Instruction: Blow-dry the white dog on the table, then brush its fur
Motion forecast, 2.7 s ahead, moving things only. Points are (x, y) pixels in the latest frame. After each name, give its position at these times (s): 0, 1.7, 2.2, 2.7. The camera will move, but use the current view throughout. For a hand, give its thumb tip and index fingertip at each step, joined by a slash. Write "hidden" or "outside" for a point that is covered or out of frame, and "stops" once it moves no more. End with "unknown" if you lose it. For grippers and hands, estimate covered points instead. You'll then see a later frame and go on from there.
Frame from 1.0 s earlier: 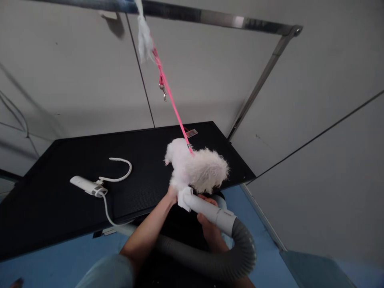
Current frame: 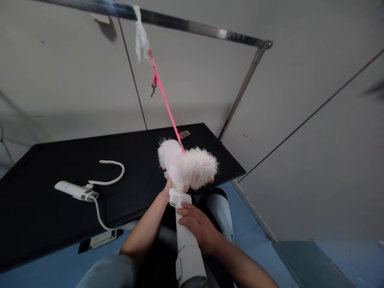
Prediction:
white dryer nozzle with gray hose: (187, 232) (198, 165) (186, 164) (168, 181)
small white dog: (183, 166) hidden (171, 162) (169, 168)
right hand: (180, 238)/(177, 225) (188, 166)/(195, 157) (173, 166)/(177, 157) (156, 185)/(160, 171)

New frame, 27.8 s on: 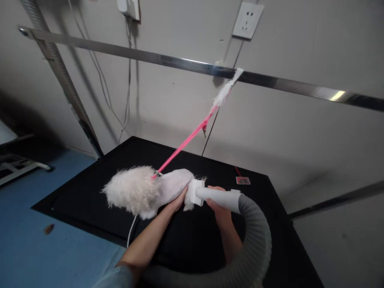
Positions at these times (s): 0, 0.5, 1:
white dryer nozzle with gray hose: (217, 197) (228, 236) hidden
small white dog: hidden (172, 185) (206, 191)
right hand: (207, 200)/(212, 191) (222, 233)/(227, 225) unknown

